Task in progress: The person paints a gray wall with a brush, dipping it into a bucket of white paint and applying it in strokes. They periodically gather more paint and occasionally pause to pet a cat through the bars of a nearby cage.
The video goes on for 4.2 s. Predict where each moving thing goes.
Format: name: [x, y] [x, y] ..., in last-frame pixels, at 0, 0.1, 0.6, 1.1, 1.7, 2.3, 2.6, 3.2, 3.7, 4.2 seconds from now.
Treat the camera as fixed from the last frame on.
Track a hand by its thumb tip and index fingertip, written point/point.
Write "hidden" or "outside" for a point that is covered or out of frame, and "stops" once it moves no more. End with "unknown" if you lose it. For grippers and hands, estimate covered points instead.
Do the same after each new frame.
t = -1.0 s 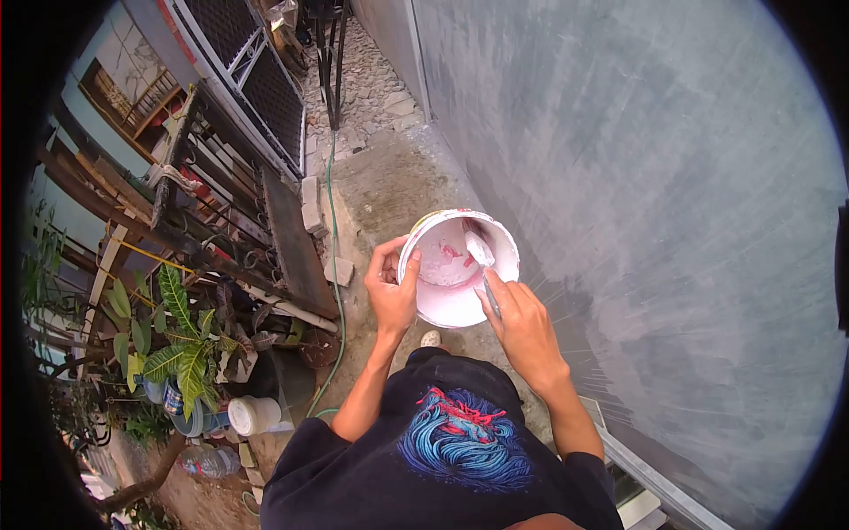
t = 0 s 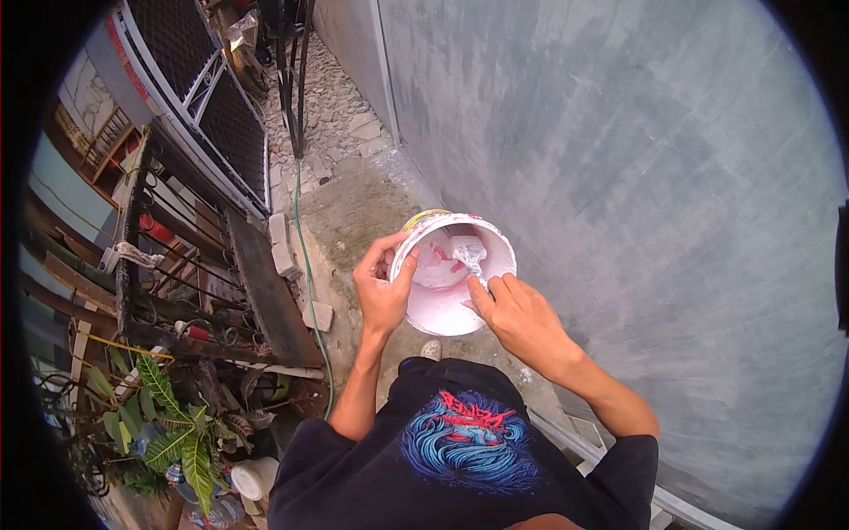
white paint bucket with yellow label: [451, 270] [451, 260] [431, 207] [391, 183] [429, 202] [440, 214] [443, 222] stops
paintbrush with gray handle: [475, 266] [470, 259] [431, 228] [464, 196] [471, 227] [667, 180] hidden [748, 124] hidden hidden
left hand: [413, 252]/[409, 234] [414, 244]/[408, 226] [409, 218]/[405, 199] [358, 177]/[350, 167] [399, 182]/[396, 174] [412, 192]/[409, 186] [416, 197]/[414, 189] stops
right hand: [479, 311]/[477, 280] [472, 300]/[473, 271] [439, 232]/[440, 228] [534, 211]/[507, 213] [500, 247]/[493, 241] [687, 228]/[688, 212] unknown

